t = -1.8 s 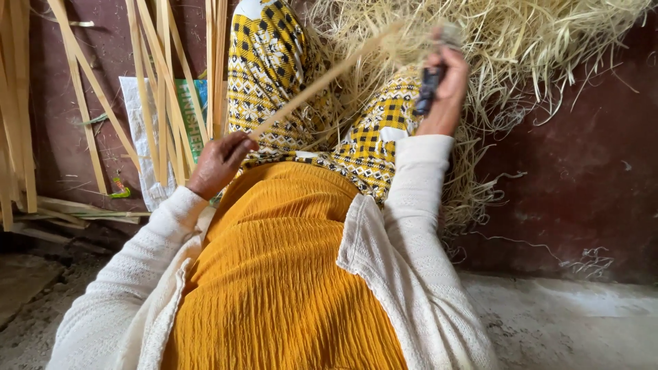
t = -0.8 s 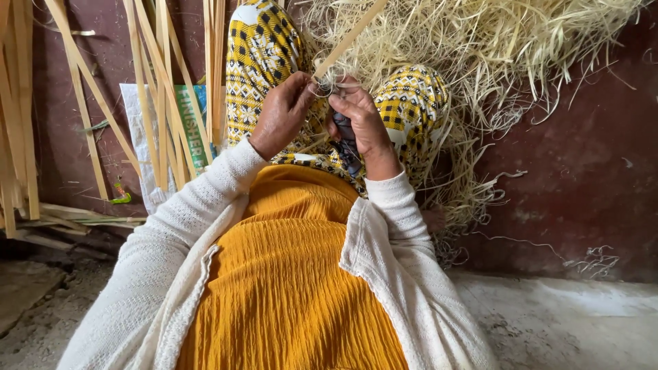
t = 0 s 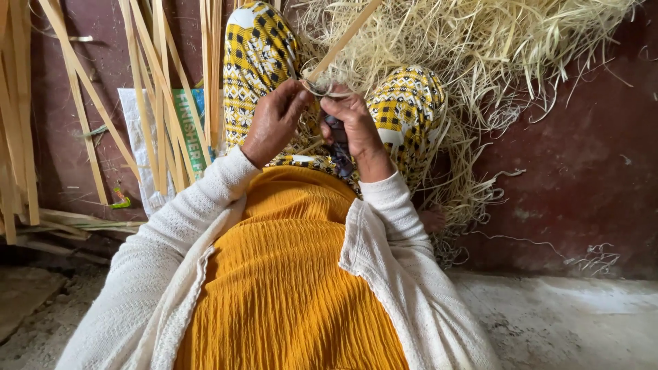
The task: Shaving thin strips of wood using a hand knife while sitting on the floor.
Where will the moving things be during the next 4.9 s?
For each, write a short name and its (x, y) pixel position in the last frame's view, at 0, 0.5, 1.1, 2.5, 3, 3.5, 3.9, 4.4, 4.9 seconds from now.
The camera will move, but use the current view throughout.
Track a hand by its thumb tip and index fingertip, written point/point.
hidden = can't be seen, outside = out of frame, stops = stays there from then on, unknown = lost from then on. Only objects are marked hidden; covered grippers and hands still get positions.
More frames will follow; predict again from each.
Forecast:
knife with cloth-wrapped handle: (335, 128) (353, 122) (424, 82) (397, 127) (348, 137) (351, 133) (354, 132) (364, 125) (379, 115)
thin flat wooden strip: (342, 42) (352, 50) (350, 80) (350, 59) (371, 64) (360, 75) (338, 92) (332, 102) (309, 124)
left hand: (303, 93)/(310, 100) (303, 111)/(308, 116) (273, 151)/(278, 156) (310, 100)/(316, 112) (321, 106)/(329, 112) (330, 106)/(329, 110) (331, 104)/(318, 122) (319, 117)/(306, 140) (289, 146)/(275, 169)
right hand: (324, 100)/(321, 94) (348, 84)/(343, 81) (443, 40)/(437, 24) (390, 92)/(388, 80) (335, 108)/(335, 77) (339, 105)/(336, 86) (342, 104)/(338, 92) (356, 97)/(355, 84) (373, 85)/(374, 81)

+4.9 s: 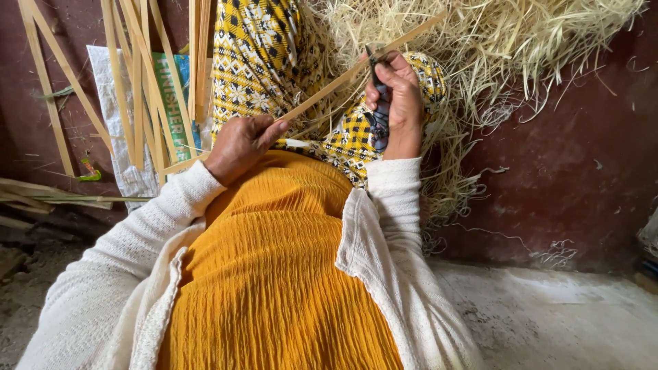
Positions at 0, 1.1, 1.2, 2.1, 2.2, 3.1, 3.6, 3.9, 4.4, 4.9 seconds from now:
knife with cloth-wrapped handle: (380, 101) (351, 110) (346, 112) (375, 96) (372, 98) (406, 83) (357, 102) (345, 105) (363, 99) (384, 87)
thin flat wooden strip: (306, 104) (346, 21) (353, 21) (366, 43) (367, 44) (339, 85) (346, 31) (367, 26) (364, 38) (357, 62)
left hand: (283, 126)/(265, 149) (309, 66)/(317, 69) (313, 63)/(322, 71) (313, 94)/(316, 105) (309, 100)/(315, 110) (267, 137)/(271, 150) (292, 82)/(299, 90) (310, 75)/(312, 82) (303, 97)/(307, 107) (287, 125)/(292, 131)
right hand: (378, 68)/(379, 64) (340, 78)/(340, 46) (334, 79)/(337, 50) (373, 61)/(373, 49) (372, 62)/(374, 53) (421, 41)/(422, 34) (345, 66)/(337, 34) (330, 73)/(325, 59) (354, 64)/(354, 52) (382, 51)/(382, 39)

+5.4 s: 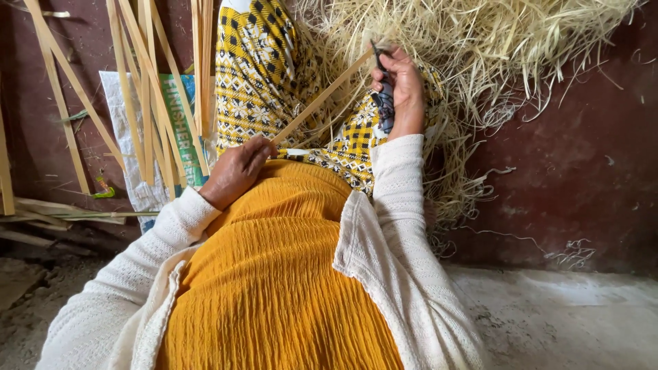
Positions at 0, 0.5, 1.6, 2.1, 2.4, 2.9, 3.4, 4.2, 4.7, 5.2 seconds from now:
knife with cloth-wrapped handle: (385, 89) (391, 80) (370, 109) (385, 102) (387, 100) (422, 96) (373, 105) (374, 98) (378, 105) (358, 116)
thin flat wooden strip: (331, 89) (287, 61) (347, 70) (338, 87) (333, 92) (295, 69) (71, 17) (288, 51) (303, 79) (374, 41)
left hand: (269, 151)/(274, 153) (244, 134)/(255, 142) (277, 118)/(288, 144) (259, 136)/(270, 161) (255, 139)/(266, 166) (221, 139)/(237, 151) outside (194, 47)/(212, 62) (301, 80)/(306, 66) (331, 95)/(336, 91)
right hand: (382, 55)/(381, 47) (396, 34)/(392, 11) (359, 77)/(355, 58) (379, 69)/(378, 55) (383, 68)/(382, 54) (435, 59)/(436, 44) (370, 69)/(365, 51) (378, 65)/(374, 40) (377, 72)/(375, 56) (351, 80)/(351, 43)

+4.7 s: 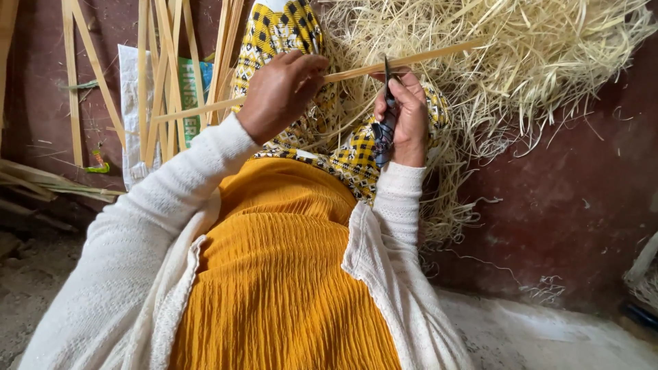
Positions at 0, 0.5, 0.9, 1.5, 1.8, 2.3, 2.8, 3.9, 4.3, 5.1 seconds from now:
knife with cloth-wrapped handle: (388, 115) (369, 122) (359, 124) (360, 122) (359, 121) (358, 118) (380, 112) (350, 126) (350, 124) (383, 114)
thin flat wooden strip: (321, 80) (392, 54) (385, 48) (371, 60) (352, 71) (346, 74) (336, 89) (368, 66) (350, 76) (329, 101)
left hand: (320, 80)/(326, 68) (345, 99)/(349, 97) (348, 92)/(356, 90) (351, 90)/(346, 99) (352, 89)/(346, 97) (353, 87)/(342, 105) (332, 105)/(313, 122) (341, 93)/(336, 101) (347, 90)/(329, 107) (323, 112)/(307, 132)
right hand: (391, 84)/(391, 69) (367, 88)/(372, 53) (353, 92)/(368, 53) (354, 91)/(361, 66) (353, 91)/(359, 71) (357, 88)/(364, 67) (388, 81)/(396, 61) (346, 96)/(356, 71) (349, 92)/(351, 82) (382, 86)/(387, 68)

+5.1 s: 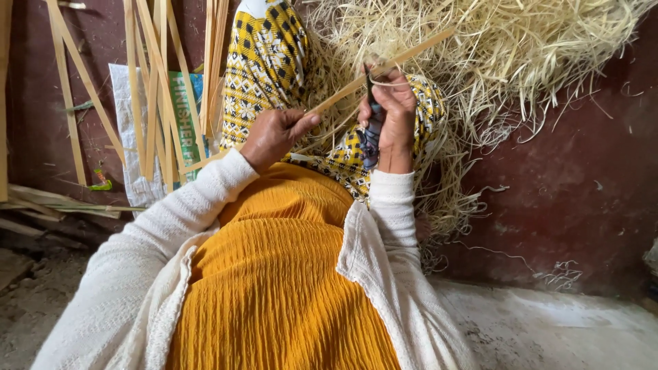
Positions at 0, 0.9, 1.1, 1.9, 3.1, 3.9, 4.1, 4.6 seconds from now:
knife with cloth-wrapped handle: (375, 117) (371, 129) (350, 129) (349, 130) (398, 110) (347, 128) (349, 127) (362, 129)
thin flat wooden strip: (321, 107) (361, 64) (368, 52) (342, 82) (318, 105) (374, 47) (376, 51) (380, 57)
left hand: (315, 119)/(302, 139) (314, 97)/(323, 104) (329, 105)/(333, 104) (342, 95)/(328, 110) (321, 119)/(300, 134) (329, 83)/(334, 90) (331, 87)/(335, 90) (330, 96)/(333, 97)
right hand: (373, 89)/(376, 71) (371, 98)/(384, 60) (345, 103)/(358, 71) (343, 98)/(347, 85) (401, 82)/(406, 72) (344, 101)/(352, 75) (346, 100)/(352, 85) (362, 97)/(367, 83)

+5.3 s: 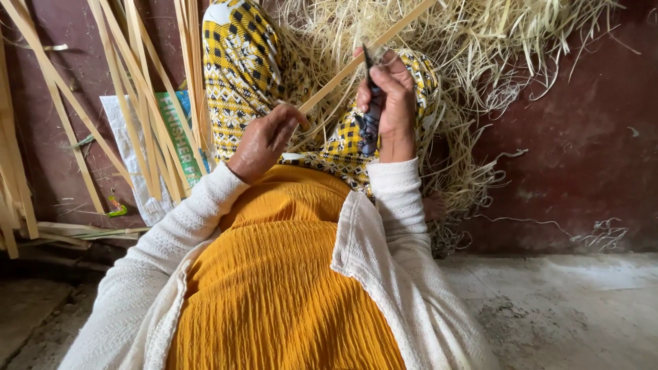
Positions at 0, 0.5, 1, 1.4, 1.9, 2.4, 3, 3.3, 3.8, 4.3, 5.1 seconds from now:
knife with cloth-wrapped handle: (373, 103) (394, 105) (332, 127) (335, 127) (347, 121) (367, 111) (421, 100) (360, 115) (396, 100) (405, 97) (381, 93)
thin flat wooden strip: (362, 57) (343, 53) (321, 80) (311, 89) (306, 101) (288, 123) (267, 128) (295, 111) (347, 89) (341, 59) (126, 106)
left hand: (296, 121)/(302, 124) (284, 111)/(289, 118) (302, 96)/(308, 91) (305, 95)/(303, 108) (301, 109)/(292, 127) (287, 131)/(274, 147) (262, 133)/(267, 139) (284, 122)/(290, 125) (264, 129)/(267, 125) (244, 127)/(249, 124) (165, 145)/(143, 135)
right hand: (376, 69)/(380, 61) (398, 60)/(406, 22) (317, 97)/(315, 78) (321, 97)/(324, 90) (339, 90)/(342, 81) (361, 82)/(361, 62) (432, 58)/(439, 31) (357, 76)/(364, 46) (404, 57)/(412, 30) (423, 51)/(424, 53) (393, 40)/(379, 47)

